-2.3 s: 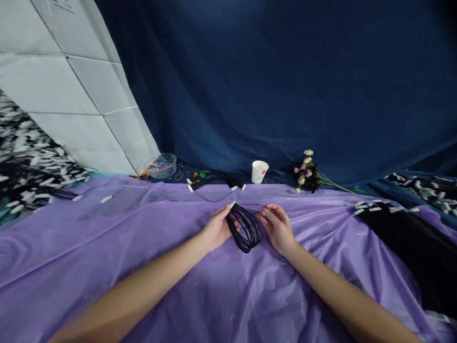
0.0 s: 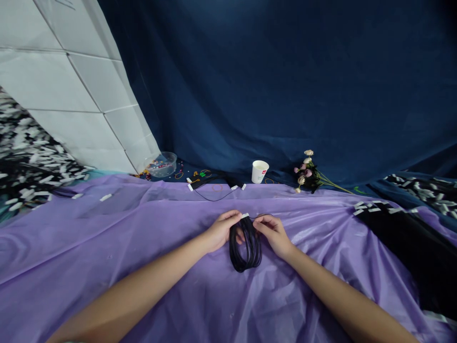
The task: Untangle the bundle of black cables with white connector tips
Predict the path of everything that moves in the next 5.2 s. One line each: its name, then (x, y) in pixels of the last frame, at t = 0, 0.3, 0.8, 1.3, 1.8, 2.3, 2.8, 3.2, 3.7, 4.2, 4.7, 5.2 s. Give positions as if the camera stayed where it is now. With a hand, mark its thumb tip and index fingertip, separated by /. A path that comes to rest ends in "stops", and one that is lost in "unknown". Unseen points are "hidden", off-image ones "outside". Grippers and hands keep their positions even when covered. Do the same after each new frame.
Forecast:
bundle of black cables with white connector tips: (245, 243) (246, 241) (243, 231) (242, 229) (244, 231) (244, 228) (244, 228) (244, 227) (244, 232) (246, 236) (245, 239) (249, 243)
left hand: (244, 215)/(244, 219) (244, 215)/(243, 218) (234, 207)/(235, 210) (233, 206)/(235, 208) (234, 208)/(237, 210) (232, 207)/(235, 207) (232, 206)/(236, 207) (231, 206)/(234, 207) (233, 206)/(235, 210) (236, 210)/(235, 215) (235, 214)/(232, 219) (242, 218)/(242, 220)
right hand: (253, 222)/(254, 228) (255, 218)/(256, 226) (250, 232)/(257, 226) (247, 245)/(254, 240) (260, 231)/(263, 231) (259, 219)/(259, 216) (260, 215)/(259, 217) (256, 218)/(255, 219) (248, 236)/(250, 241) (244, 237)/(234, 227) (246, 238)/(239, 222) (242, 236)/(239, 231)

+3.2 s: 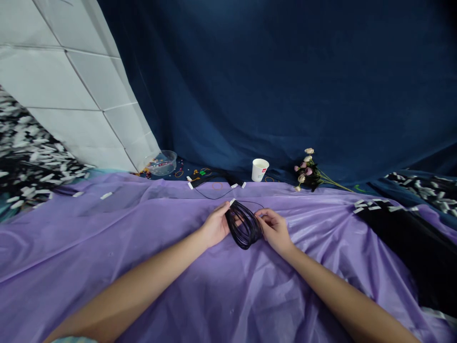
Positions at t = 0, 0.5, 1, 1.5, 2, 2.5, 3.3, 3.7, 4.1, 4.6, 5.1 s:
bundle of black cables with white connector tips: (243, 225) (244, 229) (245, 234) (245, 237) (248, 240) (249, 238) (248, 234) (247, 234) (244, 231) stops
left hand: (230, 204)/(234, 205) (233, 204)/(235, 208) (235, 208)/(235, 213) (235, 212)/(232, 217) (241, 216)/(242, 218) (241, 213)/(240, 216) (238, 210)/(244, 212) (237, 209)/(243, 212) stops
right hand: (256, 215)/(254, 217) (248, 234)/(249, 238) (243, 235)/(233, 225) (245, 236)/(238, 220) (242, 234)/(239, 229) (244, 234)/(237, 228) (245, 234)/(240, 227) (249, 226)/(246, 231) (248, 225)/(245, 229) stops

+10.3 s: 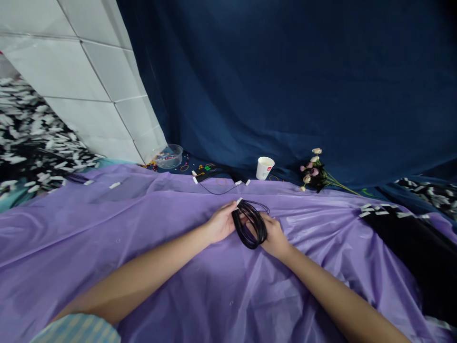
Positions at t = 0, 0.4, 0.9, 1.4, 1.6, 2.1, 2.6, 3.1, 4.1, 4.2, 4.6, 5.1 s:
left hand: (238, 203)/(243, 204) (244, 207)/(246, 210) (245, 208)/(248, 209) (245, 207)/(249, 210) (246, 208)/(248, 210) (245, 207)/(248, 210) (243, 207)/(247, 209) (242, 206)/(246, 208) (240, 205)/(244, 206) (240, 205)/(245, 207) (238, 203)/(244, 206) (233, 200)/(241, 201)
right hand: (251, 226)/(247, 225) (243, 235)/(246, 233) (244, 233)/(245, 233) (242, 238)/(250, 238) (242, 239)/(248, 239) (243, 233)/(245, 235) (246, 227)/(247, 229) (249, 224)/(247, 224) (250, 228)/(256, 226) (258, 219)/(262, 220) (265, 220)/(269, 220) (263, 218)/(273, 219)

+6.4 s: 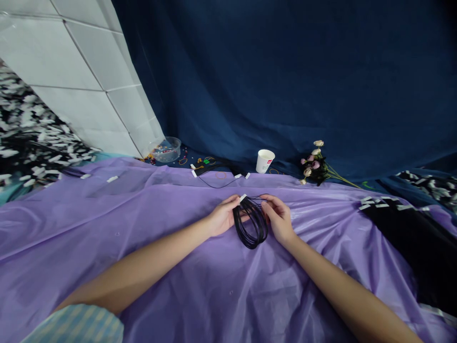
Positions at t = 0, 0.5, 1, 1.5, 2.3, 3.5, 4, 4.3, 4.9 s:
bundle of black cables with white connector tips: (250, 222) (250, 220) (249, 216) (248, 217) (248, 216) (248, 217) (246, 214) stops
right hand: (262, 202)/(260, 197) (271, 199)/(270, 203) (263, 201)/(265, 214) (258, 205)/(256, 208) (256, 208)/(253, 208) (254, 213)/(258, 194) (254, 212)/(249, 213) (255, 211)/(253, 222) (265, 199)/(265, 204)

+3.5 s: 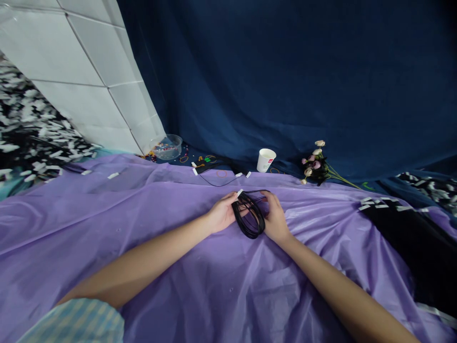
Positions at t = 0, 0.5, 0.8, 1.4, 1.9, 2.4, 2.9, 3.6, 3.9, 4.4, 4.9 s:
right hand: (255, 211)/(259, 193) (255, 210)/(250, 211) (256, 209)/(254, 220) (266, 197)/(265, 203) (266, 200)/(269, 197) (261, 207)/(272, 199) (261, 208)/(261, 209) (243, 225)/(245, 226) (246, 220)/(248, 225) (248, 217)/(255, 222) (256, 206)/(253, 213)

